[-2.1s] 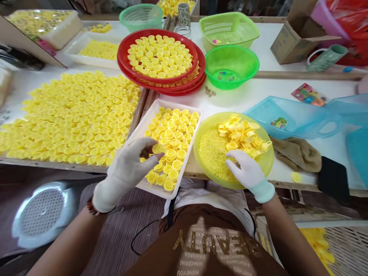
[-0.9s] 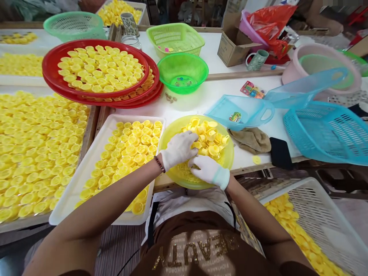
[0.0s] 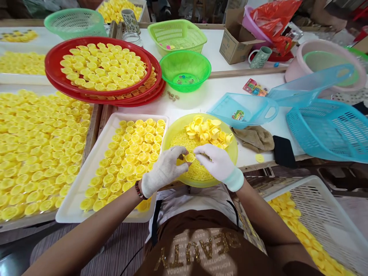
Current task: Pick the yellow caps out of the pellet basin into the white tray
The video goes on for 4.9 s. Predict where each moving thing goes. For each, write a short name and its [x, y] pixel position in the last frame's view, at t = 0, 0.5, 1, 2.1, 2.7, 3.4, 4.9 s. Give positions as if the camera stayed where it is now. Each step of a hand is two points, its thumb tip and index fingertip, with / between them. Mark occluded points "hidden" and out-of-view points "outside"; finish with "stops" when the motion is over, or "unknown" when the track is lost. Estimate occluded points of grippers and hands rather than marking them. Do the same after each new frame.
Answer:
yellow plastic cap: hidden hidden hidden hidden [188, 135] [189, 154] [183, 156]
left hand: [187, 163]/[187, 156] [188, 162]/[187, 156] [189, 166]/[185, 159] [142, 166]/[140, 159] [186, 136]/[186, 140] [184, 154]/[187, 152] [184, 160]/[183, 153]
right hand: [198, 156]/[193, 156] [201, 156]/[198, 155] [202, 158]/[199, 155] [188, 173]/[192, 163] [196, 165]/[194, 167] [201, 156]/[198, 154] [196, 170]/[197, 169]

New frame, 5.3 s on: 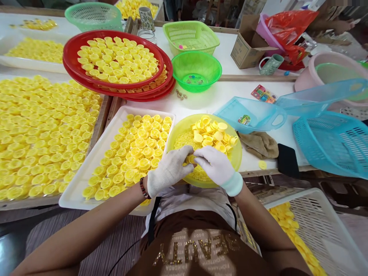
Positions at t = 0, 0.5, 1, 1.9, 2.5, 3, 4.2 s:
yellow plastic cap: [191, 159] [105, 185] [123, 199] hidden hidden hidden hidden
yellow plastic cap: hidden hidden hidden [196, 135] [194, 154] [188, 151] [194, 153]
left hand: [191, 163]/[191, 156] [115, 189]/[112, 179] [128, 204]/[130, 192] [192, 139]/[194, 142] [189, 153]/[192, 150] [183, 151]/[185, 147] [197, 156]/[193, 153]
right hand: [197, 159]/[193, 160] [202, 168]/[200, 167] [202, 168]/[200, 167] [198, 166]/[196, 165] [204, 159]/[201, 154] [199, 171]/[199, 172] [198, 159]/[197, 148]

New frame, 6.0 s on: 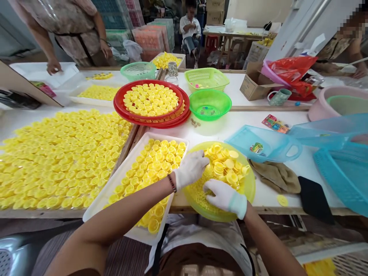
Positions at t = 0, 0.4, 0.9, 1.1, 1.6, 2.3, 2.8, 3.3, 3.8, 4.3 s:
yellow plastic cap: hidden [202, 178] [207, 178] [204, 177] [207, 180] [202, 180] [161, 194] [106, 212] [117, 218] hidden
left hand: [208, 169]/[207, 160] [196, 181]/[196, 176] [204, 182]/[204, 176] [207, 186]/[207, 174] [209, 186]/[209, 178] [200, 184]/[203, 176] [198, 185]/[200, 182] [110, 216]/[113, 206] [121, 221]/[121, 216] [179, 170]/[177, 169]
right hand: [209, 196]/[205, 194] [208, 189]/[205, 188] [211, 174]/[208, 173] [211, 175]/[208, 174] [211, 180]/[208, 176] [209, 197]/[210, 198] [214, 185]/[209, 186] [209, 197]/[207, 194] [208, 198]/[207, 194] [202, 191]/[206, 184]

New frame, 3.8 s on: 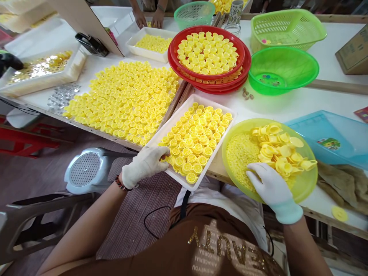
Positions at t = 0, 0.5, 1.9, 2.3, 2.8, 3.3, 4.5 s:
yellow plastic cap: hidden hidden [256, 159] [256, 156] [251, 155] [256, 160] [175, 150]
left hand: [168, 161]/[167, 158] [229, 135]/[225, 134] [253, 161]/[255, 155] [252, 159]/[255, 152] [249, 159]/[250, 152] [253, 164]/[254, 156] [176, 148]/[175, 150]
right hand: [248, 173]/[246, 169] [243, 164]/[247, 160] [275, 158]/[269, 155] [272, 158]/[269, 153] [251, 172]/[249, 173] [273, 163]/[270, 159] [251, 169]/[251, 165]

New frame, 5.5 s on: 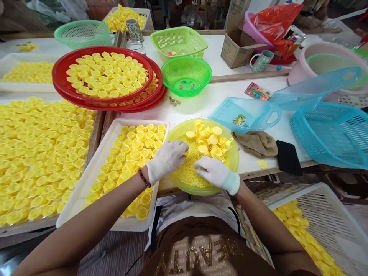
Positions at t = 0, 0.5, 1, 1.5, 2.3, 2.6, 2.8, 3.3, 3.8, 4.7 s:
yellow plastic cap: [187, 152] [188, 152] [189, 160] [192, 165] [190, 171] [183, 167] [186, 166] [147, 164] [103, 187] hidden
left hand: [184, 153]/[188, 151] [189, 154]/[188, 150] [188, 164]/[189, 159] [190, 169]/[189, 162] [188, 175]/[190, 170] [183, 171]/[183, 165] [185, 172]/[185, 165] [148, 171]/[146, 160] [105, 193]/[104, 183] [112, 182]/[108, 193]
right hand: [197, 171]/[194, 171] [190, 152]/[186, 151] [195, 162]/[196, 158] [204, 164]/[195, 162] [191, 169]/[187, 157] [200, 176]/[200, 178] [196, 169]/[193, 171] [200, 171]/[196, 170] [197, 177]/[196, 173] [197, 177]/[196, 172]

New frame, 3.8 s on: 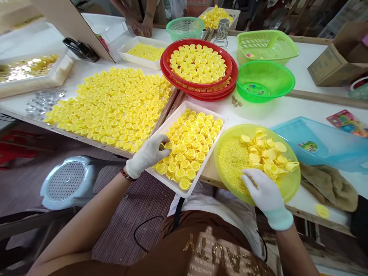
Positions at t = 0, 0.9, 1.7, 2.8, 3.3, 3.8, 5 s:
yellow plastic cap: hidden hidden hidden [250, 144] [245, 158] [249, 159] [242, 157]
left hand: [168, 150]/[169, 144] [174, 146]/[168, 152] [243, 140]/[244, 143] [246, 143]/[242, 145] [239, 157]/[241, 156] [245, 163]/[247, 158] [242, 161]/[241, 155]
right hand: [243, 177]/[241, 173] [244, 177]/[241, 173] [232, 177]/[237, 175] [241, 177]/[236, 175] [239, 174]/[237, 174] [259, 165]/[254, 166] [254, 169]/[248, 166]

